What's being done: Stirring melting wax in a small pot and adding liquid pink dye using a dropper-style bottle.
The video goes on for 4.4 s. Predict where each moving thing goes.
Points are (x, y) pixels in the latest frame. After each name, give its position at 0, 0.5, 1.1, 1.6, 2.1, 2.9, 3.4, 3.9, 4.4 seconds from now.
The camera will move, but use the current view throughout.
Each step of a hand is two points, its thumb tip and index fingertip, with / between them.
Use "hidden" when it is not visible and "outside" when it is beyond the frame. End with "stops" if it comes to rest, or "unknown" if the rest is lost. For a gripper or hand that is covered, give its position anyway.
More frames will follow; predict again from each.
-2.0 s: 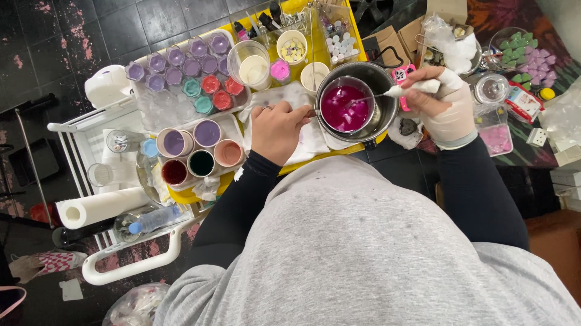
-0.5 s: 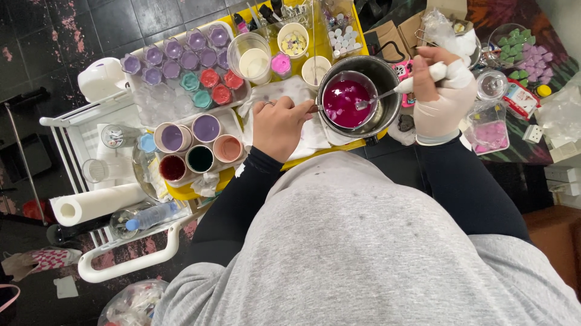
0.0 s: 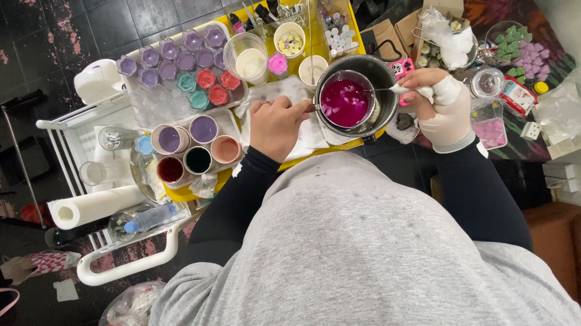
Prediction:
metal stirring spoon with white handle: (395, 89) (391, 89) (408, 95) (415, 92) (389, 86) (378, 92) (381, 93) (371, 86) (379, 87)
right hand: (403, 94)/(410, 88) (410, 85)/(414, 81) (428, 88)/(444, 71) (438, 82)/(456, 74) (401, 91)/(412, 70) (389, 74)/(390, 76) (394, 76)/(395, 78) (383, 74)/(385, 76) (393, 70)/(392, 72)

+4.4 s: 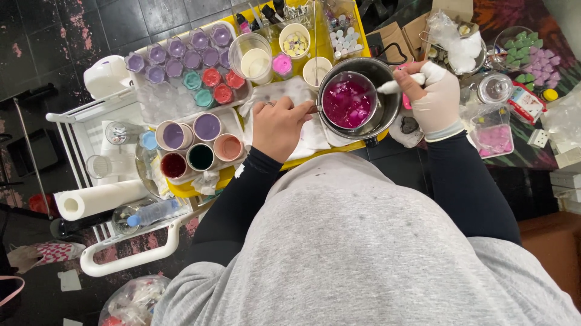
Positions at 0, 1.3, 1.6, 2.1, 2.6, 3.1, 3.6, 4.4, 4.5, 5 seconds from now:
metal stirring spoon with white handle: (383, 89) (384, 83) (385, 87) (376, 98) (377, 83) (379, 96) (380, 88) (376, 92) (384, 87) (378, 98)
right hand: (397, 72)/(396, 74) (397, 71)/(400, 73) (394, 73)/(394, 75) (382, 84)/(385, 83) (385, 74)/(390, 74) (384, 85)/(389, 85) (394, 81)/(397, 72) (390, 82)/(389, 79) (398, 76)/(398, 73) (392, 89)/(392, 87)

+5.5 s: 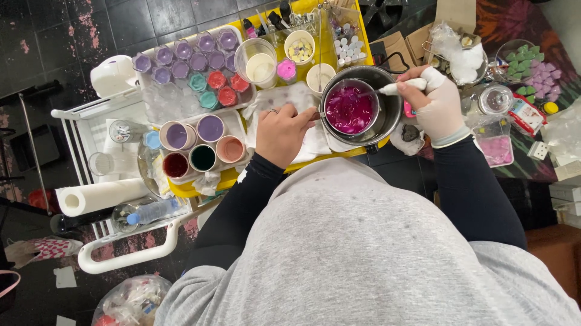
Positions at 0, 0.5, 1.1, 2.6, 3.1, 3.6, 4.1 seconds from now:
metal stirring spoon with white handle: (385, 91) (375, 106) (377, 98) (385, 94) (378, 109) (379, 102) (387, 103)
right hand: (399, 86)/(399, 82) (389, 101)/(387, 98) (392, 95)/(391, 92) (400, 86)/(399, 83) (393, 100)/(392, 98) (393, 99)/(392, 96) (400, 94)/(399, 92)

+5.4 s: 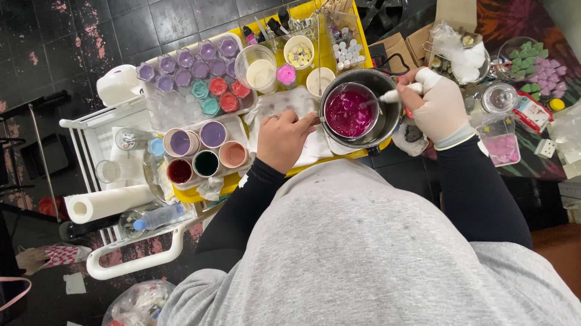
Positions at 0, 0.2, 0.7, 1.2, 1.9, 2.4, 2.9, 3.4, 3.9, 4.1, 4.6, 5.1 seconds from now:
metal stirring spoon with white handle: (387, 97) (379, 110) (383, 94) (383, 95) (379, 95) (376, 108) (379, 95) (383, 111) (380, 94) (383, 102) (375, 99) (381, 104)
left hand: (313, 129)/(315, 114) (314, 128)/(314, 114) (314, 128)/(314, 114) (313, 128)/(307, 111) (298, 123)/(299, 120) stops
right hand: (399, 90)/(399, 88) (392, 99)/(392, 98) (396, 89)/(398, 87) (397, 89)/(400, 82) (393, 81)/(395, 79) (392, 96)/(390, 94) (396, 88)/(397, 85) (398, 98)/(397, 96) (396, 89)/(395, 86) (398, 88)/(397, 87) (392, 92)/(391, 89) (394, 93)/(394, 88)

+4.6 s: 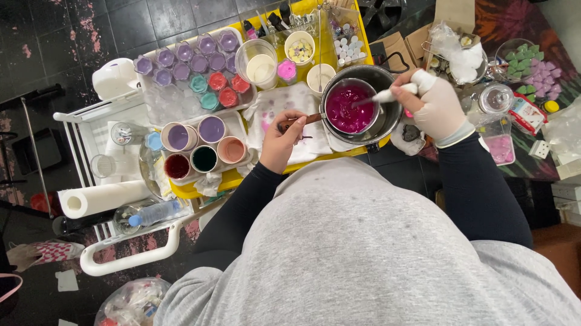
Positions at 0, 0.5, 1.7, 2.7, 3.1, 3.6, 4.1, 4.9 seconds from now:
metal stirring spoon with white handle: (380, 97) (386, 102) (389, 85) (372, 76) (364, 73) (348, 97) stops
large clear plastic cup: (257, 62) (257, 62) (257, 62) (257, 62) (257, 62) (257, 62) (248, 57) (260, 140)
white paper cup: (261, 69) (261, 69) (261, 69) (261, 69) (261, 69) (261, 69) (252, 64) (259, 138)
left hand: (302, 120)/(303, 118) (302, 120)/(304, 118) (301, 118)/(304, 115) (295, 115)/(297, 111) (296, 116)/(290, 105) (270, 91)/(227, 67) (274, 70)/(220, 53) (286, 136)/(229, 128)
right hand: (396, 91)/(395, 88) (398, 92)/(398, 87) (390, 79)/(393, 71) (369, 62)/(362, 49) (369, 61)/(365, 39) (388, 57)/(403, 24) (399, 99)/(411, 71) (276, 158)/(285, 135)

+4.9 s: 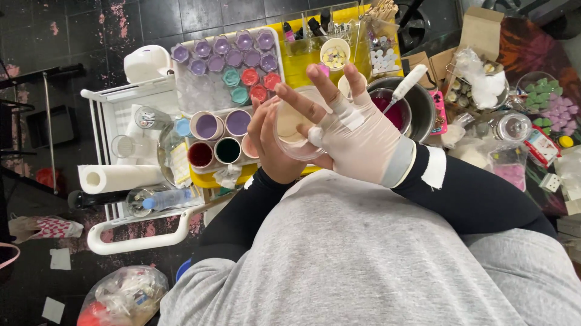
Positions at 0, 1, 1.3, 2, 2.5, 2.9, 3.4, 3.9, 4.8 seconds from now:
large clear plastic cup: (300, 124) (300, 119) (294, 111) (289, 108) (283, 106) (284, 103) (291, 100) (314, 97) (290, 95)
white paper cup: (298, 123) (322, 111) (349, 105) (336, 125) (333, 129) (334, 131) (335, 132) (342, 136) (457, 136)
left hand: (321, 125)/(274, 109) (322, 133)/(272, 104) (315, 126)/(265, 93) (301, 122)/(302, 91) (298, 113)/(321, 101) (303, 117)/(332, 105) (315, 123)/(340, 114) (338, 163)/(365, 130) (314, 111)/(268, 75)
right hand: (309, 145)/(320, 124) (321, 144)/(340, 117) (344, 136)/(372, 79) (336, 138)/(338, 97) (328, 153)/(336, 97) (324, 153)/(337, 99) (328, 145)/(332, 102) (335, 141)/(337, 101) (440, 154)/(481, 106)

